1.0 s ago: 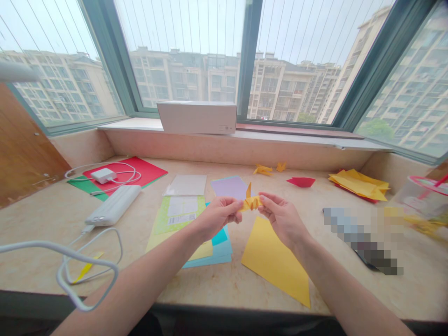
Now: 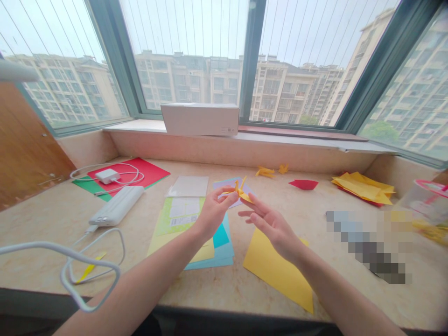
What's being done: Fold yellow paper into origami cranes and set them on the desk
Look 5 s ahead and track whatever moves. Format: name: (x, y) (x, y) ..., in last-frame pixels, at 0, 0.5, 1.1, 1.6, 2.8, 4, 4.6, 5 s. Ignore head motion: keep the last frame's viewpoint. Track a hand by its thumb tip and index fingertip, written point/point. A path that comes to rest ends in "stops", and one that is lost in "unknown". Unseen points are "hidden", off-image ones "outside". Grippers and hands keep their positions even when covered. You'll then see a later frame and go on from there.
yellow origami crane: (240, 192) (247, 204) (248, 207) (248, 207) (253, 212) (255, 205) stops
left hand: (239, 194)/(239, 190) (244, 197)/(246, 197) (248, 204)/(248, 204) (247, 204)/(246, 206) (252, 208)/(249, 207) (252, 210)/(247, 219) stops
right hand: (253, 216)/(247, 194) (263, 200)/(260, 195) (260, 207)/(256, 207) (260, 209)/(257, 209) (261, 202)/(254, 199) (265, 200)/(262, 204) stops

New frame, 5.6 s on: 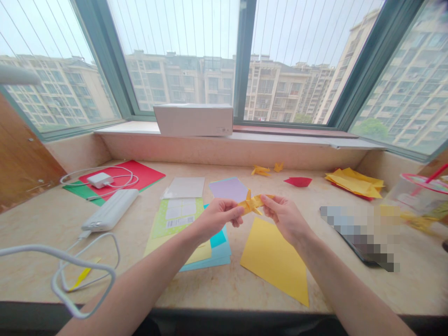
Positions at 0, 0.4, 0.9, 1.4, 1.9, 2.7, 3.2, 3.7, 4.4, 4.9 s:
yellow origami crane: (250, 203) (239, 193) (250, 198) (264, 203) (265, 202) (270, 195) (269, 190) (260, 181) stops
left hand: (247, 209)/(243, 219) (239, 199)/(240, 204) (244, 206)/(248, 215) unknown
right hand: (262, 197)/(260, 203) (259, 196)/(260, 189) (260, 196)/(257, 198) (271, 199)/(267, 196) (281, 197)/(277, 193) (277, 195)/(274, 197) (273, 188)/(272, 189) (266, 177)/(268, 175) (277, 195)/(272, 192) (281, 159)/(282, 158)

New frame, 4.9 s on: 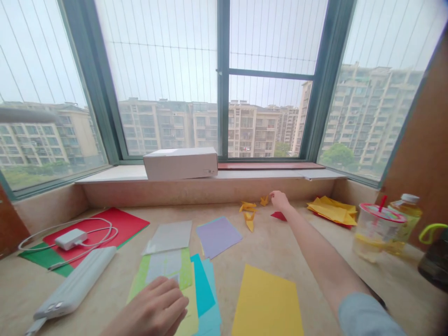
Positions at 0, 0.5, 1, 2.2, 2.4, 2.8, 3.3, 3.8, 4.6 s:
yellow origami crane: (265, 201) (266, 196) (229, 236) (242, 246) (243, 246) (243, 245) (244, 247) (240, 249) (237, 246)
right hand: (268, 195)/(269, 193) (266, 191)/(267, 187) (235, 242)/(232, 236) (245, 236)/(243, 242) (247, 235)/(246, 242) (248, 235)/(247, 241) (248, 236)/(247, 245) (243, 245)/(239, 254) (241, 248)/(235, 251)

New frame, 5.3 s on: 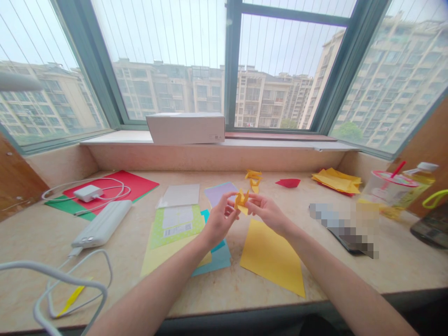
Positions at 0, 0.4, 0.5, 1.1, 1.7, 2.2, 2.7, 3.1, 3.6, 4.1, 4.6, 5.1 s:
yellow origami crane: (242, 202) (241, 204) (240, 205) (240, 209) (254, 196) (273, 188) (268, 184) stops
left hand: (241, 210)/(238, 196) (239, 211)/(241, 204) (239, 211)/(240, 205) (239, 213)/(241, 208) (240, 211)/(240, 202) (240, 214)/(242, 215) stops
right hand: (245, 204)/(241, 198) (244, 206)/(243, 206) (245, 206)/(242, 205) (244, 210)/(242, 209) (257, 196)/(256, 197) (276, 188)/(272, 186) (270, 182)/(270, 180) (271, 183)/(272, 181) (267, 181)/(268, 178) (273, 185)/(271, 186) (275, 185)/(272, 182) (269, 184)/(267, 185)

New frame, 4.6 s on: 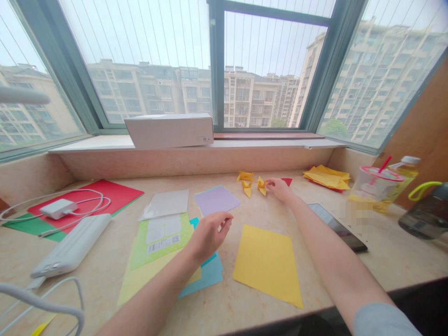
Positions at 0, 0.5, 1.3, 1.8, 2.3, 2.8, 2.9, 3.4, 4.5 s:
yellow origami crane: (262, 186) (260, 185) (242, 216) (243, 214) (240, 214) (239, 218) (240, 218) (245, 222) (236, 211)
left hand: (230, 221)/(233, 223) (231, 220)/(235, 220) (239, 219)/(238, 227) (238, 218)/(237, 226) (234, 215)/(234, 222) (235, 216)/(234, 222) (235, 216)/(235, 224) (234, 219)/(239, 229) (230, 210)/(231, 214)
right hand: (268, 186)/(264, 183) (261, 186)/(260, 187) (246, 208)/(245, 201) (247, 207)/(245, 204) (248, 211)/(246, 219) (246, 218)/(245, 230) (246, 220)/(246, 231) (253, 217)/(253, 227) (239, 222)/(240, 208)

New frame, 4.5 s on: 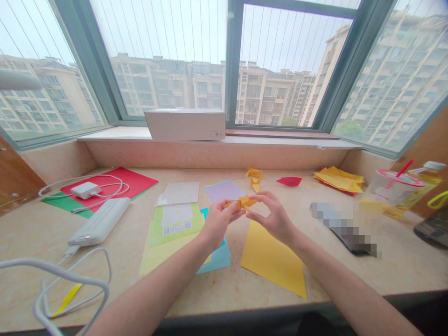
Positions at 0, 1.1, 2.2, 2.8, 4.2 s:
yellow origami crane: (246, 203) (270, 180) (268, 184) stops
yellow origami crane: (254, 173) (254, 173) (254, 173) (246, 159) (241, 209)
left hand: (241, 201)/(240, 206) (238, 210)/(241, 214) (239, 213)/(242, 217) (233, 207)/(237, 199) (240, 206)/(239, 207)
right hand: (248, 213)/(249, 200) (273, 181)/(271, 184) (273, 168)/(271, 166) (253, 164)/(253, 164) (245, 202)/(243, 203)

